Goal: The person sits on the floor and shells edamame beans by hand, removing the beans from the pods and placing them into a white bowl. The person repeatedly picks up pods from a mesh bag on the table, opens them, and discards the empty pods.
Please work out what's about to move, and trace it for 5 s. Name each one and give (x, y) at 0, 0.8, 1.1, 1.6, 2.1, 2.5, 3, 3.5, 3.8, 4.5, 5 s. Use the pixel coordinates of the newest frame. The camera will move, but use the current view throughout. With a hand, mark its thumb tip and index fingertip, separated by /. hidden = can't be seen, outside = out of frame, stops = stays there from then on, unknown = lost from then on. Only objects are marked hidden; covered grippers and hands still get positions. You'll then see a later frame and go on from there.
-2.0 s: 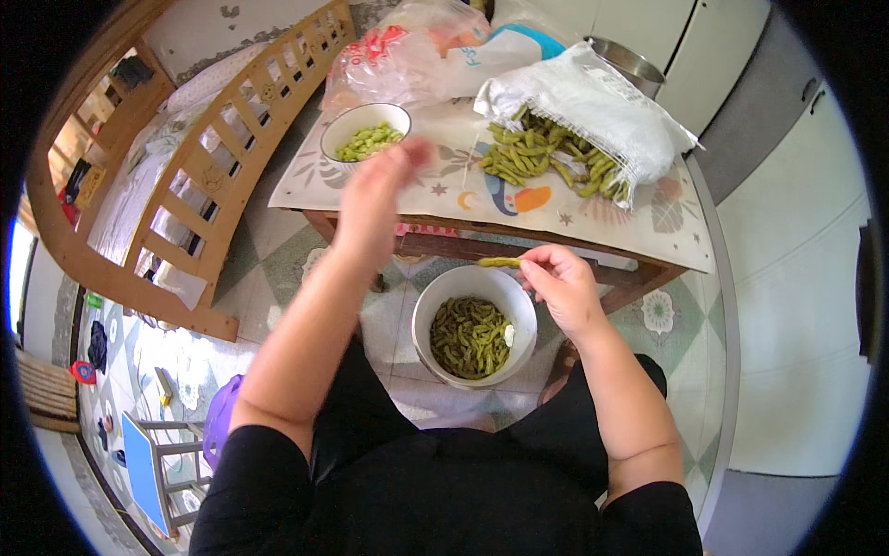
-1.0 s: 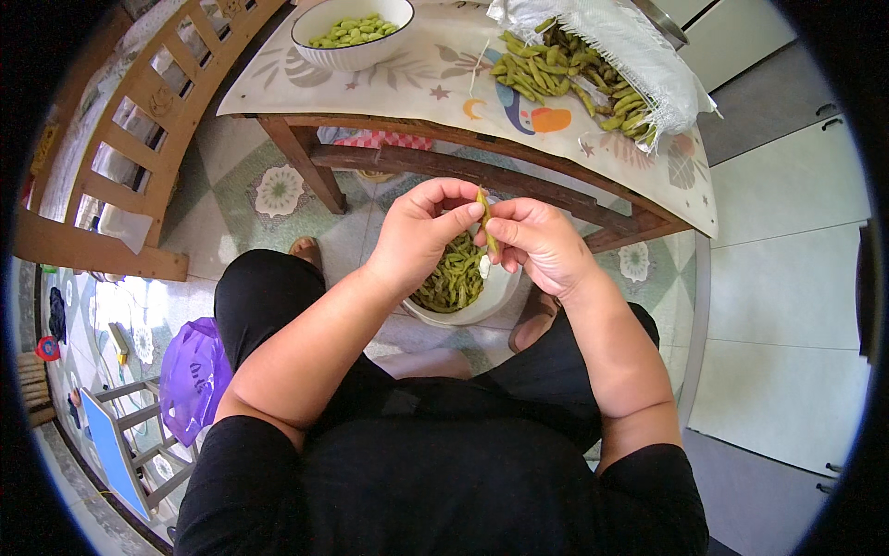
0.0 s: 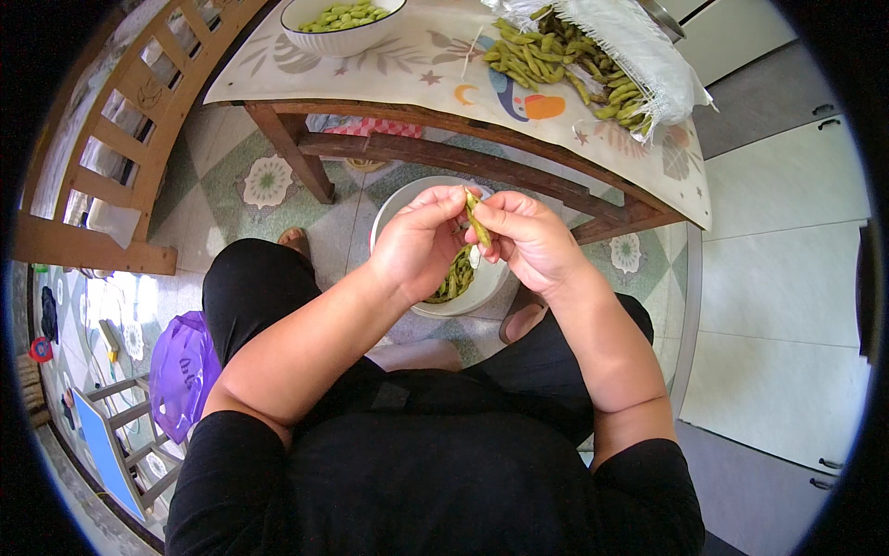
green edamame pod: (478, 222) (479, 225) (471, 202) (464, 206) (460, 205) (466, 197) (461, 208) (463, 193) (458, 192) (473, 179) (471, 183)
left hand: (455, 191)/(473, 193) (467, 195)/(470, 194) (462, 190)/(472, 186) (468, 195)/(462, 190) (450, 202)/(456, 191) (457, 203)/(461, 188) (451, 194)/(450, 206) (457, 196)/(465, 202) (459, 196)/(465, 195) (472, 197)/(476, 199) (465, 197)/(471, 202)
right hand: (486, 206)/(480, 215) (479, 203)/(477, 215) (480, 207)/(476, 211) (480, 214)/(473, 215) (471, 220)/(471, 215) (478, 210)/(480, 211) (476, 209)/(471, 217) (477, 202)/(477, 206) (473, 199)/(477, 199) (487, 200)/(483, 217) (475, 210)/(466, 232)

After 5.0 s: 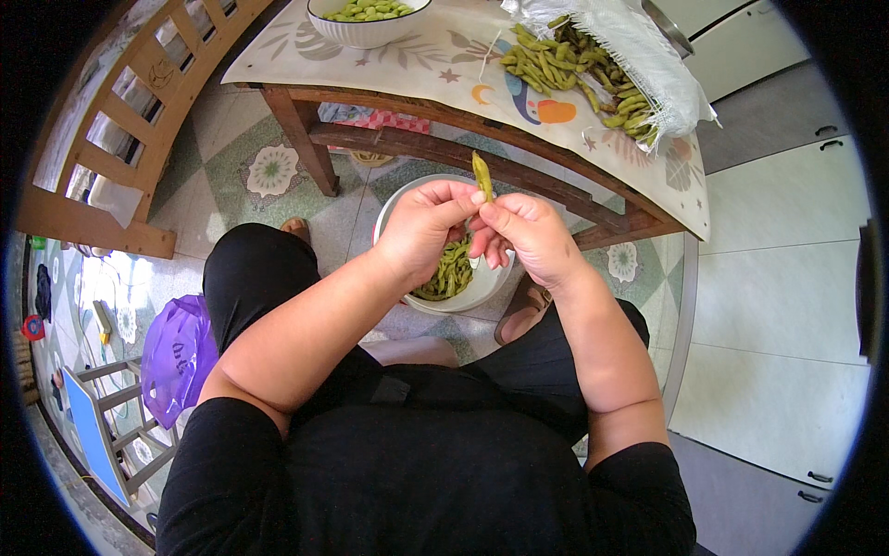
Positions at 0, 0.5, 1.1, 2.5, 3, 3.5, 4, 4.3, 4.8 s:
green edamame pod: (483, 179) (480, 182) (475, 203) (477, 191) hidden hidden hidden hidden hidden
green edamame pod: hidden hidden hidden hidden hidden hidden (582, 90) (595, 111) (501, 185)
handful of shelled edamame beans: hidden (454, 224) (456, 230) (452, 225) (432, 215) (446, 219) hidden hidden hidden
left hand: (476, 193)/(481, 197) (473, 193)/(476, 199) (469, 205)/(471, 206) (461, 199)/(473, 197) (438, 172)/(446, 189) (458, 189)/(472, 189) (465, 178)/(477, 185) (469, 185)/(484, 192) (496, 202)/(492, 204)
right hand: (486, 205)/(475, 227) (482, 210)/(476, 233) (469, 225)/(476, 240) (480, 219)/(490, 227) (497, 208)/(509, 222) (577, 55)/(582, 60) (589, 90)/(587, 84) (606, 105)/(602, 103) (514, 185)/(510, 178)

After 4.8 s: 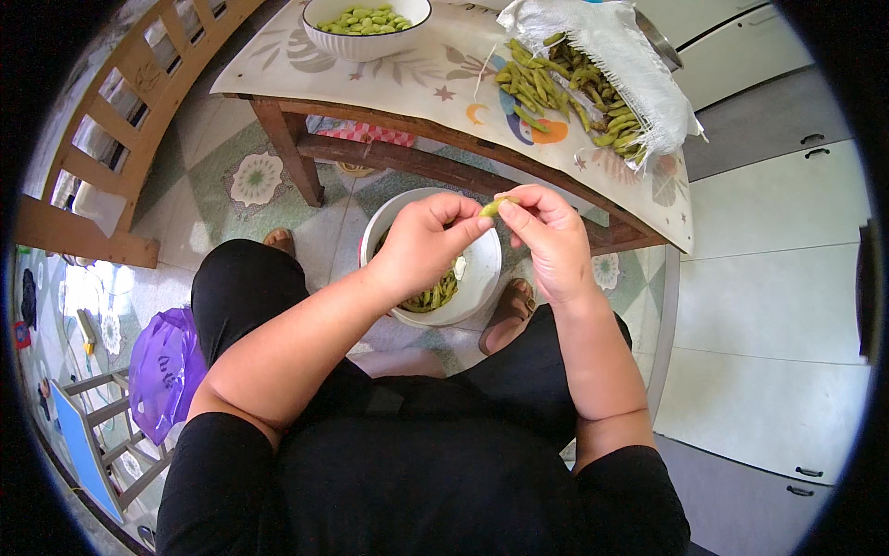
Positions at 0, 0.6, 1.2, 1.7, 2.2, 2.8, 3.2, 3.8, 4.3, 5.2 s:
green edamame pod: (493, 207) (481, 250) (487, 250) (498, 217) (480, 237) (486, 254) (487, 240) (473, 233) hidden hidden
green edamame pod: (529, 120) (529, 120) (529, 120) (529, 120) (529, 120) (529, 120) (529, 120) (529, 120) (529, 120) (486, 224)
left hand: (488, 223)/(483, 224) (477, 254)/(463, 260) (489, 242)/(467, 254) (487, 271)/(478, 264) (482, 223)/(478, 225) (482, 233)/(475, 239) (482, 230)/(476, 236) (463, 210)/(467, 212) (465, 208)/(472, 220) (480, 238)/(470, 227)
right hand: (506, 208)/(502, 201) (488, 256)/(487, 264) (496, 247)/(494, 278) (508, 206)/(493, 227) (493, 224)/(476, 253) (494, 232)/(479, 267) (498, 226)/(486, 261) (481, 235)/(474, 263) (522, 196)/(527, 205) (502, 227)/(505, 231)

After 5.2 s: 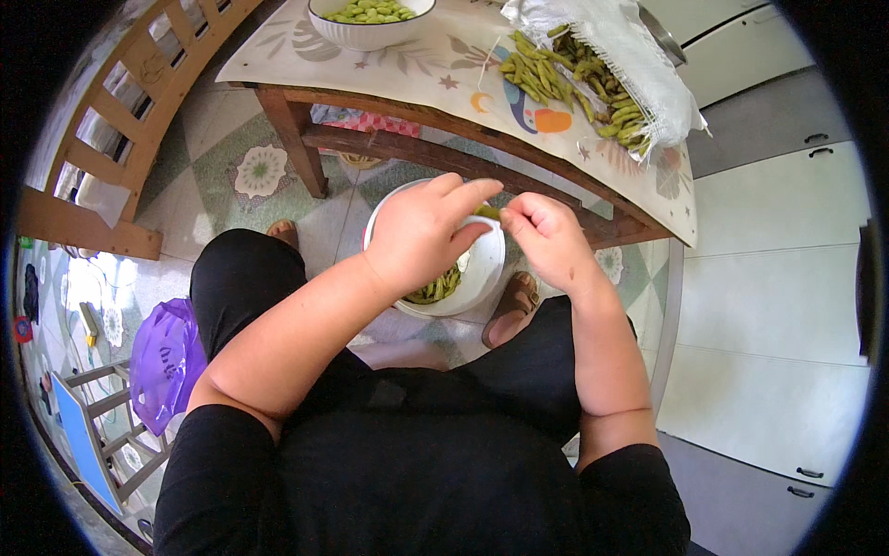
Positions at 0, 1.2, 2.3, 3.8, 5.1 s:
green edamame pod: (490, 213) (477, 199) (487, 245) (482, 225) (481, 200)
left hand: (484, 225)/(474, 214) (479, 209)/(490, 198) (486, 221)/(475, 219) (470, 211)/(470, 212) (473, 208)/(478, 207)
right hand: (506, 215)/(509, 219) (497, 209)/(484, 224) (492, 235)/(479, 238) (482, 218)/(481, 229) (494, 203)/(489, 201)

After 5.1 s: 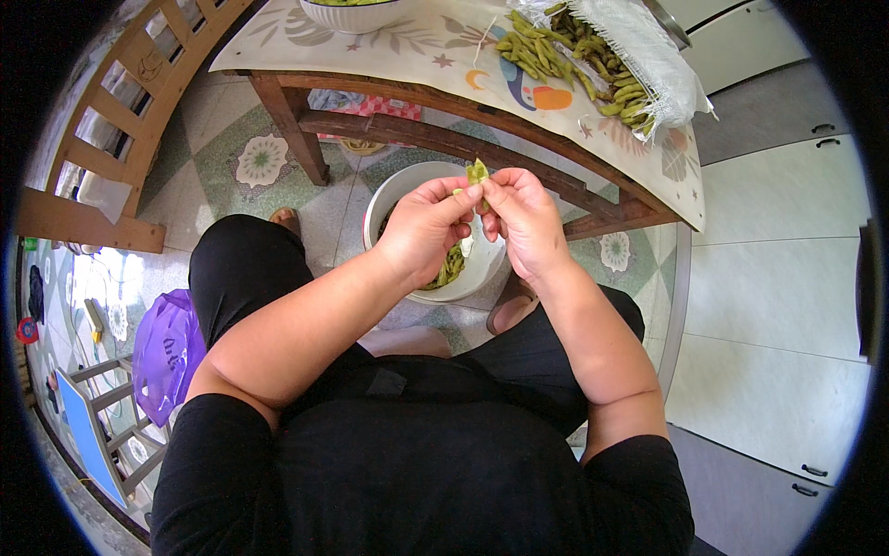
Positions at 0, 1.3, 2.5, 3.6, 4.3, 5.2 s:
green edamame pod: (478, 178) (471, 203) (476, 175) hidden hidden hidden
handful of shelled edamame beans: hidden (435, 227) hidden (431, 202) outside hidden
left hand: (471, 187)/(476, 187) (465, 207)/(462, 209) (467, 178)/(468, 191) (429, 169)/(441, 172) outside (439, 59)/(448, 91)
right hand: (492, 181)/(488, 180) (474, 231)/(483, 227) (497, 181)/(492, 211) (536, 144)/(535, 155) (553, 89)/(560, 89) (574, 150)/(558, 147)

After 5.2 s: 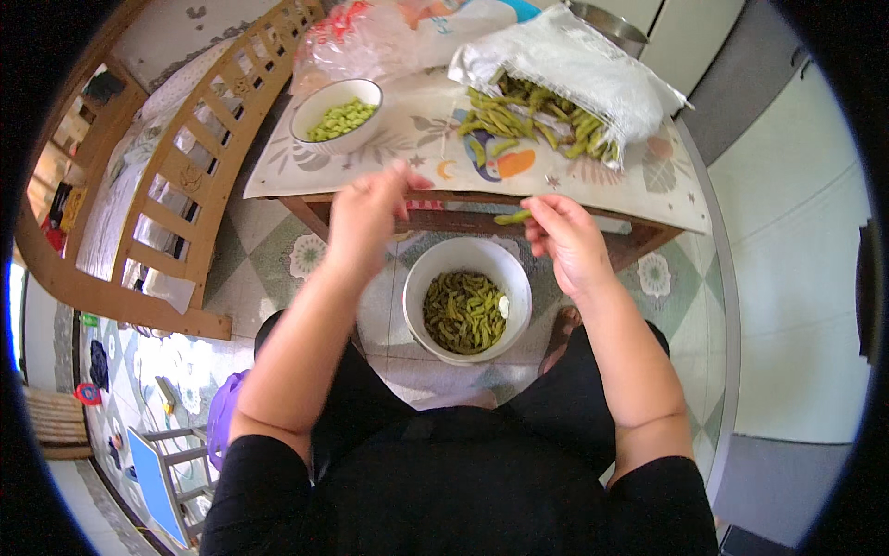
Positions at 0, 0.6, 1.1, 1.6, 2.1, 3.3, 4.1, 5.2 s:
green edamame pod: (514, 217) (469, 250) (458, 264) (470, 287) (465, 271) (464, 266) (463, 267) (464, 256)
left hand: (400, 167)/(418, 189) (457, 258)/(460, 257) (456, 266)/(457, 259) (461, 271)/(461, 270) (454, 264)/(462, 255) (457, 269)/(462, 257) (454, 268)/(462, 257) (452, 260)/(458, 253)
right hand: (537, 205)/(526, 206) (473, 250)/(465, 249) (466, 268)/(467, 277) (470, 272)/(467, 288) (464, 272)/(469, 279) (465, 272)/(463, 283) (463, 275)/(462, 285) (466, 262)/(463, 268)

